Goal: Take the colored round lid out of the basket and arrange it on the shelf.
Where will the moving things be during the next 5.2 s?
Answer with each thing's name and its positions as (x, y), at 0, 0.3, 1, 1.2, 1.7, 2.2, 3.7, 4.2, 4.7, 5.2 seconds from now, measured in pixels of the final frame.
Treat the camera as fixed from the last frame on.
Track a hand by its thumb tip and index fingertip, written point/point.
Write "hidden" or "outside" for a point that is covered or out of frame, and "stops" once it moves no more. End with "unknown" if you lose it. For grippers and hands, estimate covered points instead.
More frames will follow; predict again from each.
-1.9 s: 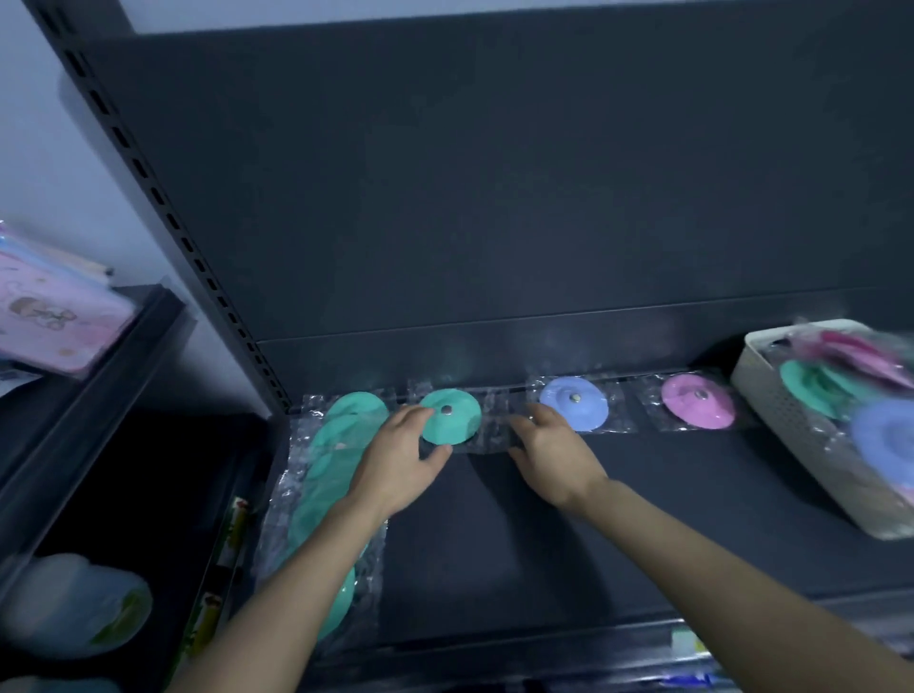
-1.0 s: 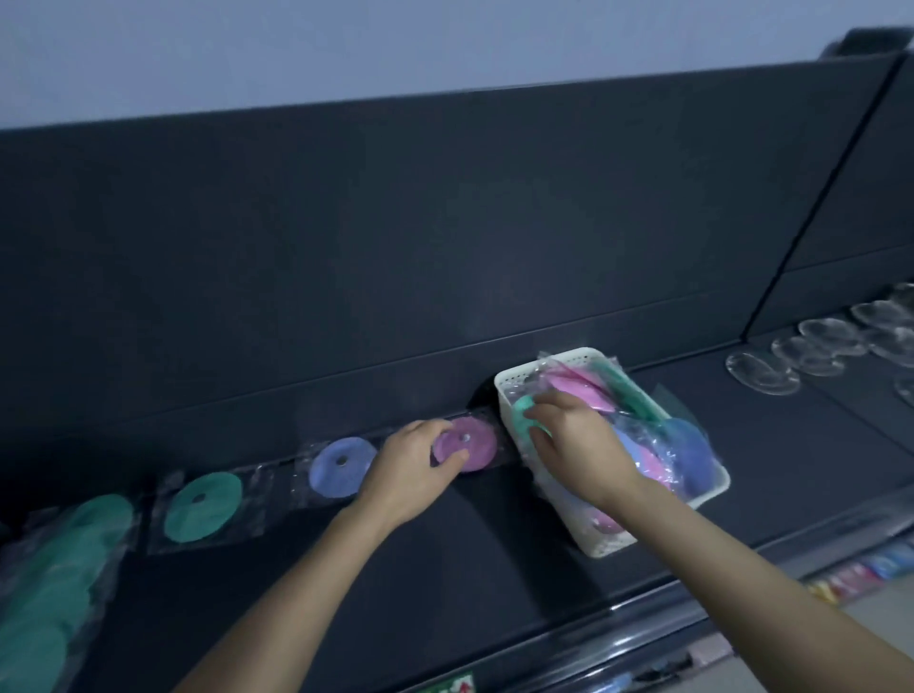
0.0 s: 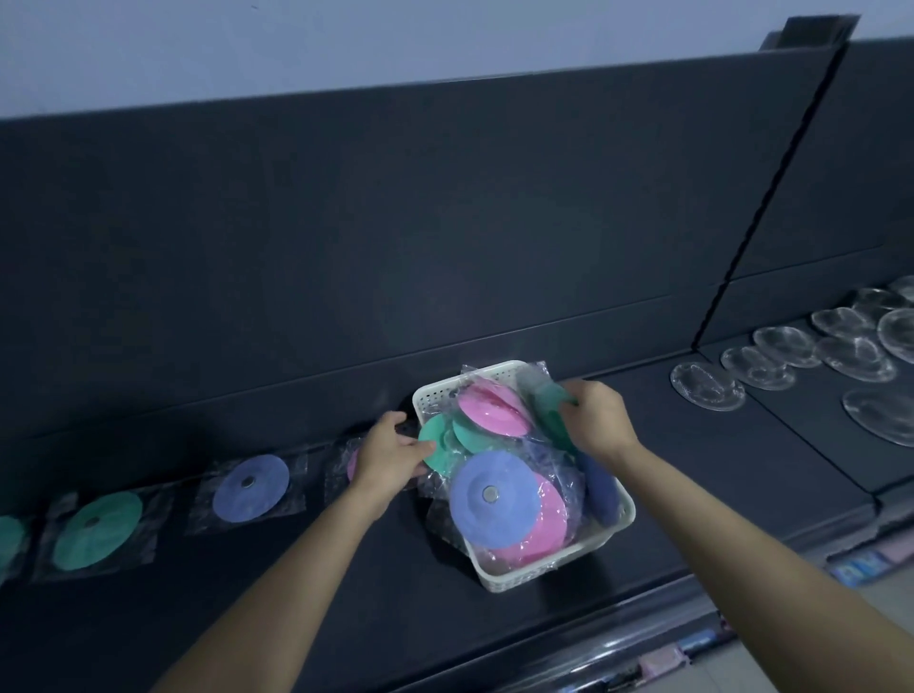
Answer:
green round lid in clear bag: (438, 443) (433, 423) (402, 380) (412, 382) (393, 385) (327, 400) (270, 434) (218, 493) (159, 563) (181, 563)
green round lid in clear bag: (554, 410) (558, 390) (537, 358) (514, 349) (439, 406) (412, 428) (367, 458) (317, 523) (238, 623) (220, 635)
green round lid in clear bag: (537, 386) (531, 361) (501, 319) (472, 316) (422, 374) (370, 393) (320, 422) (271, 477) (205, 563) (222, 572)
green round lid in clear bag: (474, 433) (474, 433) (474, 433) (474, 433) (474, 433) (474, 433) (410, 386) (351, 449) (299, 504) (318, 541)
left hand: (432, 445)/(411, 416) (404, 415)/(408, 423) (364, 385)/(375, 378) (384, 379)/(387, 385) (431, 381)/(434, 374) (384, 413)/(369, 390) (334, 439)/(310, 420) (287, 505)/(258, 478) (202, 590)/(198, 556) (169, 572)/(191, 540)
right hand: (578, 410)/(566, 416) (580, 384)/(557, 377) (553, 350)/(543, 337) (530, 341)/(513, 319) (456, 425)/(434, 402) (503, 408)/(494, 395) (449, 358)/(445, 367) (389, 418)/(381, 428) (335, 475)/(322, 475) (343, 495)/(329, 491)

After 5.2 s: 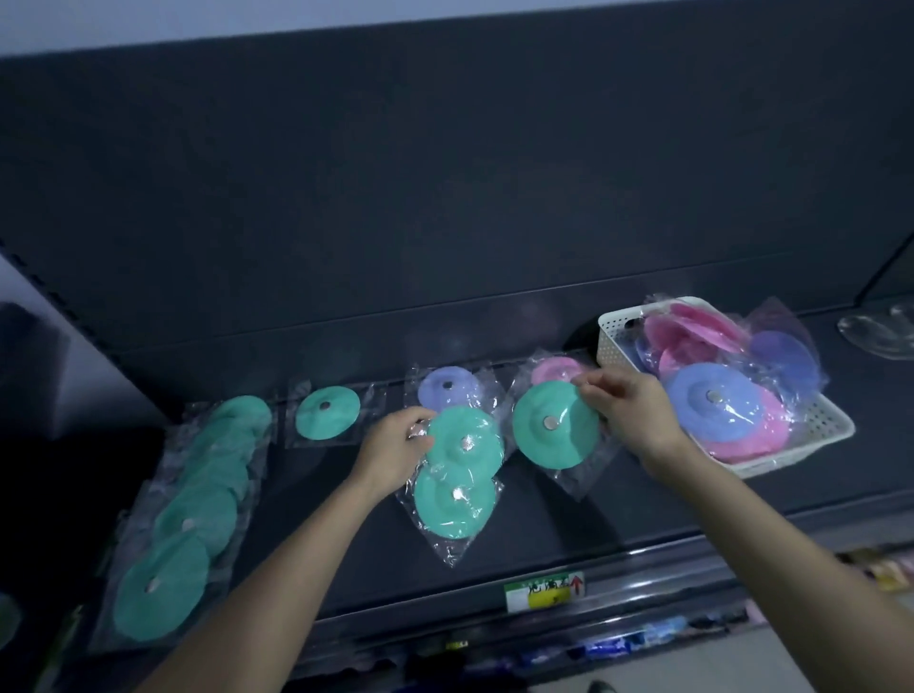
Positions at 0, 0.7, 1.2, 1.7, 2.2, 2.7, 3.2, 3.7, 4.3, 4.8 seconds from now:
green round lid in clear bag: (466, 444) (470, 446) (481, 450) (465, 412) (358, 418) (313, 432) (322, 436) stops
green round lid in clear bag: (554, 424) (509, 485) (515, 490) (486, 457) (367, 470) (313, 480) (322, 475) stops
left hand: (426, 439)/(436, 417) (442, 464)/(432, 463) (475, 458)/(452, 474) (436, 432)/(432, 435) (321, 443)/(315, 428) (267, 453)/(266, 445) (287, 450)/(290, 443) (288, 445)/(296, 424) (302, 446)/(294, 410) (443, 504)/(424, 439)
right hand: (583, 385)/(571, 381) (510, 447)/(499, 452) (525, 441)/(550, 459) (509, 418)/(525, 407) (416, 440)/(422, 438) (389, 442)/(376, 446) (400, 445)/(387, 444) (399, 445)/(386, 443) (403, 430)/(402, 423) (507, 444)/(499, 422)

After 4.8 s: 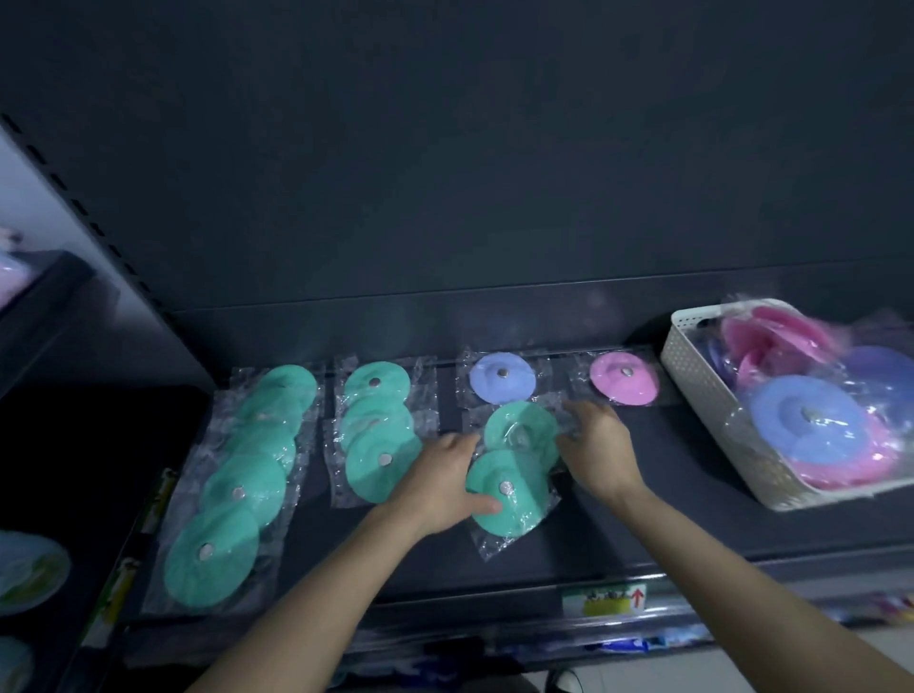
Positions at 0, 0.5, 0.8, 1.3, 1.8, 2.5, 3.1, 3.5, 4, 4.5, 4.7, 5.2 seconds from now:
green round lid in clear bag: (520, 433) (546, 417) (581, 395) (527, 439) (560, 469) (523, 466) (450, 520) (401, 536) (391, 533) (380, 545) (381, 545) (371, 537)
green round lid in clear bag: (507, 492) (518, 469) (512, 444) (502, 434) (537, 414) (512, 398) (441, 443) (398, 461) (389, 464) (386, 469) (388, 469) (381, 472)
left hand: (501, 500)/(481, 429) (512, 474)/(490, 434) (477, 427)/(474, 430) (484, 423)/(487, 430) (499, 440)/(486, 440) (459, 438)/(448, 421) (396, 483)/(386, 476) (347, 498)/(336, 495) (338, 487)/(333, 479) (349, 474)/(347, 443) (354, 459)/(345, 427) (344, 449)/(339, 422)
right hand: (570, 443)/(561, 418) (583, 428)/(580, 435) (611, 383)/(611, 392) (524, 464)/(539, 477) (571, 430)/(587, 412) (529, 431)/(506, 427) (458, 469)/(471, 462) (424, 490)/(435, 471) (430, 479)/(428, 467) (398, 552)/(417, 434) (397, 549)/(417, 436) (390, 550)/(407, 440)

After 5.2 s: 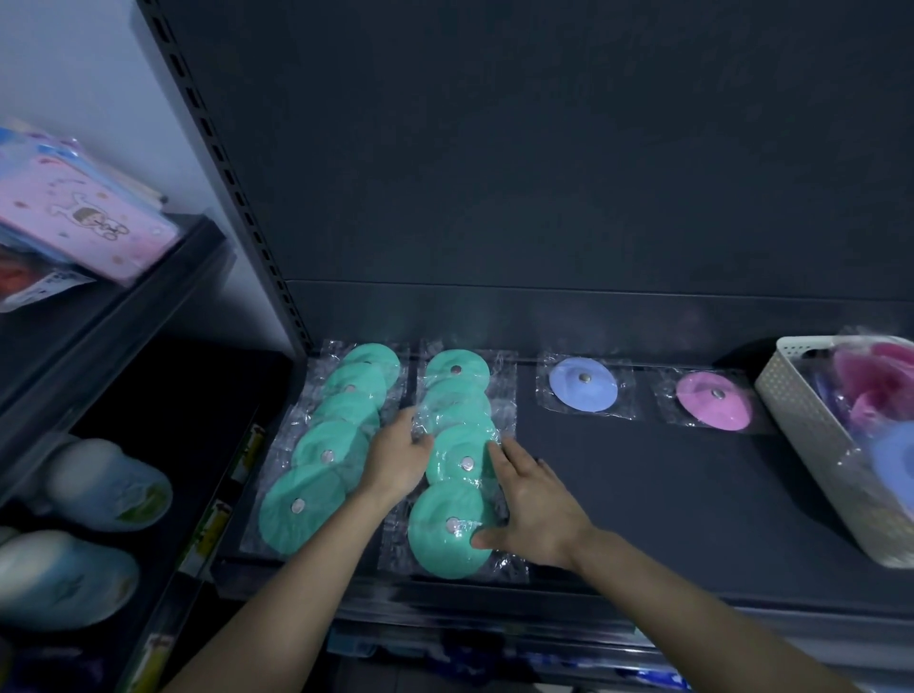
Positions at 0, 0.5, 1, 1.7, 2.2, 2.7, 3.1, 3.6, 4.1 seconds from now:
blue round lid in clear bag: (895, 463) (895, 463) (895, 463) (895, 463) (895, 463) (895, 463) (895, 463) (909, 483) (898, 422)
left hand: (429, 430)/(424, 403) (437, 447)/(432, 403) (407, 464)/(384, 421) (468, 491)/(464, 428) (503, 469)/(494, 406) (635, 433)/(622, 398) (814, 411)/(802, 383) outside/(911, 424) outside
right hand: (468, 534)/(491, 430) (467, 544)/(476, 442) (446, 527)/(451, 442) (485, 447)/(490, 414) (551, 444)/(556, 413) (732, 426)/(722, 421) outside/(907, 395) outside outside

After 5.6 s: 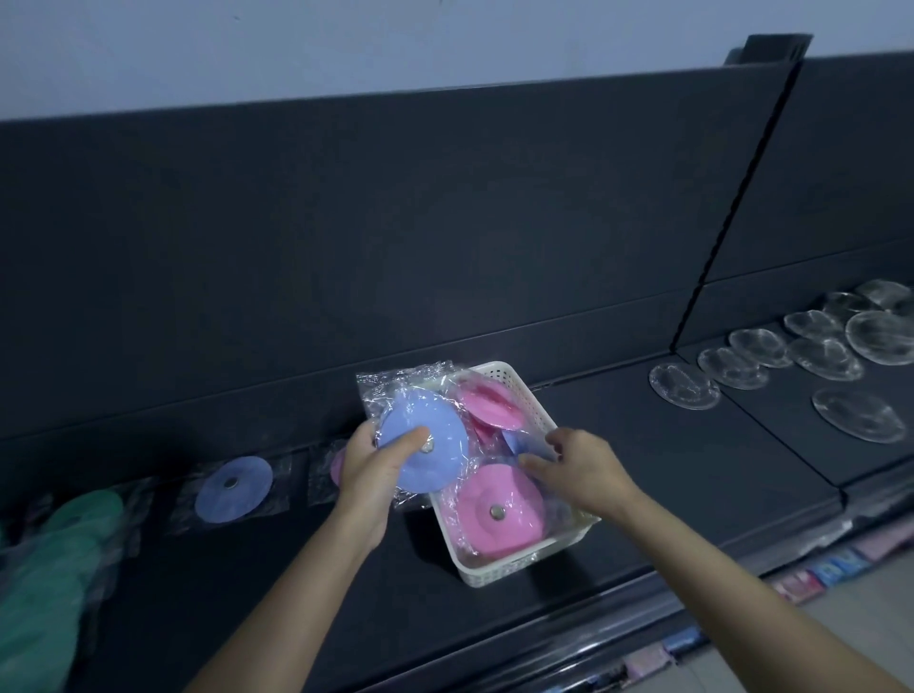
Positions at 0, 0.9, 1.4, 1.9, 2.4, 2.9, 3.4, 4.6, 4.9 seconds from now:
blue round lid in clear bag: (423, 440) (477, 431) (515, 419) (451, 418) (322, 457) (262, 520) (231, 542) (227, 515) (228, 517)
blue round lid in clear bag: (427, 446) (483, 434) (522, 421) (461, 427) (325, 492) (244, 576) (228, 595) (199, 571) (200, 574)
blue round lid in clear bag: (526, 446) (577, 422) (603, 383) (498, 404) (368, 484) (312, 556) (285, 553) (269, 545) (270, 547)
left hand: (431, 433)/(414, 421) (483, 419)/(469, 411) (522, 409)/(509, 401) (459, 418)/(456, 404) (344, 472)/(349, 457) (231, 529)/(269, 520) (191, 569)/(183, 575) (171, 526)/(159, 556) (173, 524)/(158, 520)
right hand: (521, 454)/(547, 463) (613, 429)/(607, 443) (617, 371)/(598, 363) (490, 406)/(476, 389) (362, 498)/(361, 438) (296, 583)/(302, 534) (291, 577)/(274, 545) (246, 555)/(260, 523) (238, 556)/(255, 520)

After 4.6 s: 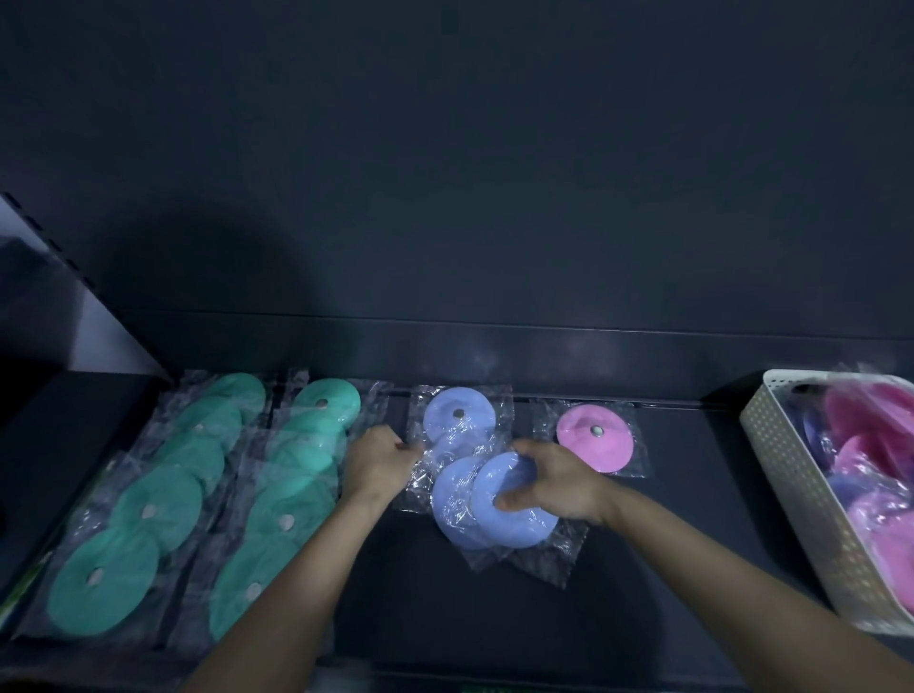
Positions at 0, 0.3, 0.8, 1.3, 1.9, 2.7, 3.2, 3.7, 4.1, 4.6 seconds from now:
blue round lid in clear bag: (457, 503) (453, 505) (449, 511) (448, 525) (440, 516) (438, 500) (444, 499) (447, 500) stops
blue round lid in clear bag: (514, 499) (510, 499) (510, 503) (521, 520) (463, 556) (446, 558) (443, 563) (443, 563) (439, 567) (451, 566)
left hand: (413, 441)/(403, 466) (411, 438)/(400, 430) (422, 438)/(437, 451) (408, 499)/(409, 499) (397, 501)/(387, 472) (397, 509)/(408, 497) (393, 511)/(403, 485) (408, 503)/(401, 486) (401, 513)/(402, 477) (400, 516)/(398, 492)
right hand: (494, 502)/(511, 474) (488, 500)/(494, 465) (494, 518)/(496, 485) (518, 482)/(496, 478) (455, 508)/(451, 492) (450, 605)/(439, 511) (464, 600)/(468, 493) (509, 544)/(515, 498) (495, 515)/(503, 522) (514, 509)/(512, 522)

